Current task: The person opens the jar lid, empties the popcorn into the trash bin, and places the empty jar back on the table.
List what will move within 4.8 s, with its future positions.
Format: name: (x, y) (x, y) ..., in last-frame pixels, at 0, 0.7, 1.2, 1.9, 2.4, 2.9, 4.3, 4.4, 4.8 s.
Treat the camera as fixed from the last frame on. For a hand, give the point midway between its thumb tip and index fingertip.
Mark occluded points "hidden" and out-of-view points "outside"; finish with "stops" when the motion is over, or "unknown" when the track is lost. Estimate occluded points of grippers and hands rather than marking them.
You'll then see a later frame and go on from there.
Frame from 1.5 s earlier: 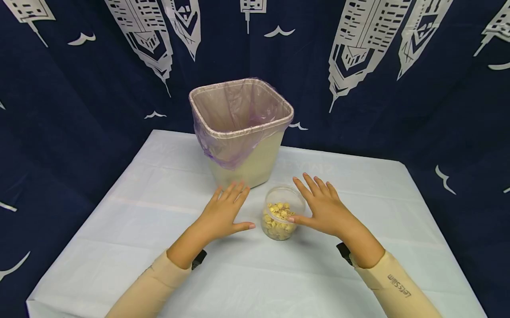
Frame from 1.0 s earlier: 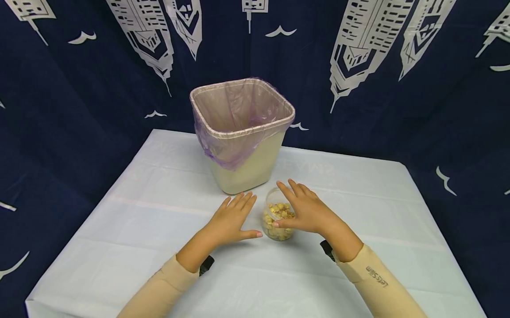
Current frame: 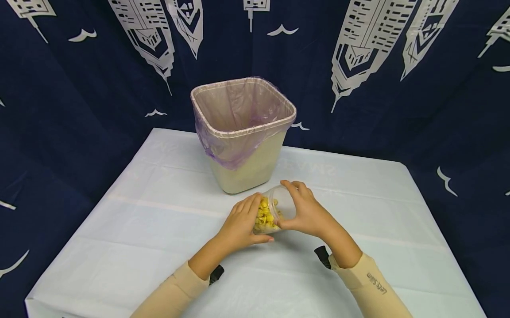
clear round jar lid: (283, 204) (282, 208) (282, 208) (284, 210) (283, 211) (282, 210) (282, 211) (280, 213) (278, 215)
right hand: (283, 201) (281, 202) (281, 205) (281, 208) (281, 210) (282, 199) (277, 209) (277, 212) (277, 216)

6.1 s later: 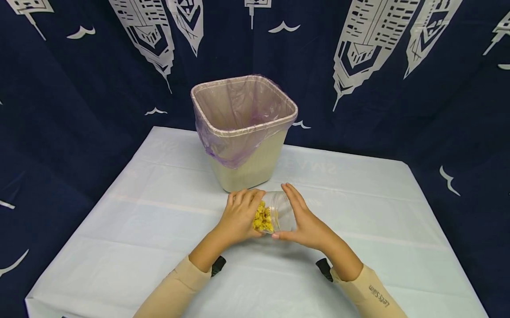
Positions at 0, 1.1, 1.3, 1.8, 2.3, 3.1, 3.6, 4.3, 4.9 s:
clear round jar lid: (283, 213) (286, 212) (287, 212) (287, 213) (287, 212) (287, 212) (293, 213) (321, 222) (322, 231)
right hand: (283, 209) (284, 209) (284, 212) (288, 199) (284, 208) (287, 201) (290, 210) (323, 219) (320, 230)

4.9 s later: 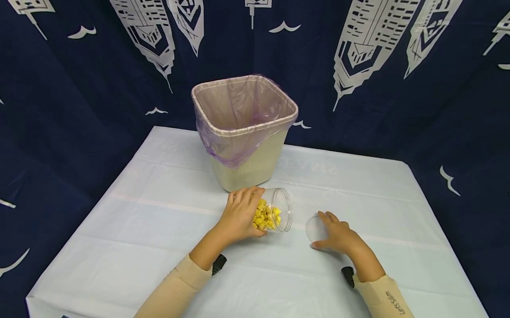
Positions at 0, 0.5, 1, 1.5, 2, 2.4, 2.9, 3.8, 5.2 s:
clear plastic jar: (270, 211) (270, 211) (272, 210) (272, 210) (271, 210) (270, 205) (252, 180) (226, 72) (233, 82)
yellow popcorn: (266, 216) (266, 216) (268, 215) (268, 216) (268, 216) (266, 211) (249, 187) (222, 88) (240, 97)
right hand: (321, 229) (323, 201) (316, 141) (300, 106) (295, 106) stops

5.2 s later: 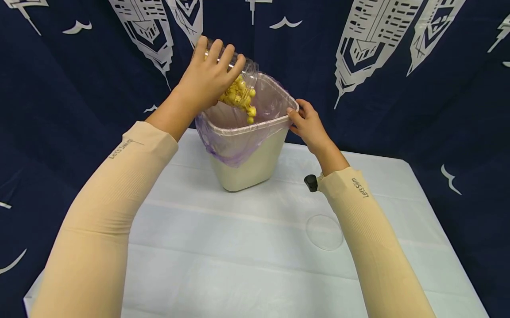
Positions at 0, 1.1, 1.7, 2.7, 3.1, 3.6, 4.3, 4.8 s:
clear plastic jar: (233, 79) (224, 72) (233, 72) (266, 79) (291, 125) (284, 173) (275, 200) (275, 215)
left hand: (232, 77) (249, 73) (237, 77) (267, 78) (291, 129) (285, 175) (277, 201) (276, 215)

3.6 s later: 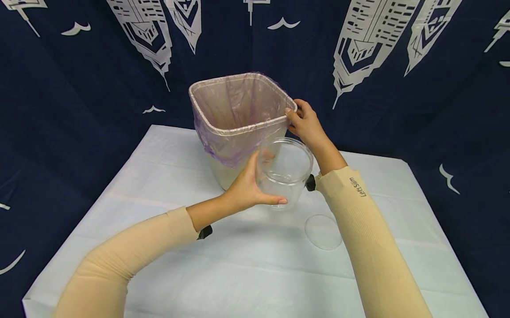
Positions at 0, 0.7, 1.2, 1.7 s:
clear plastic jar: (282, 173) (274, 200) (274, 215) (272, 214)
left hand: (283, 175) (275, 201) (275, 215) (272, 216)

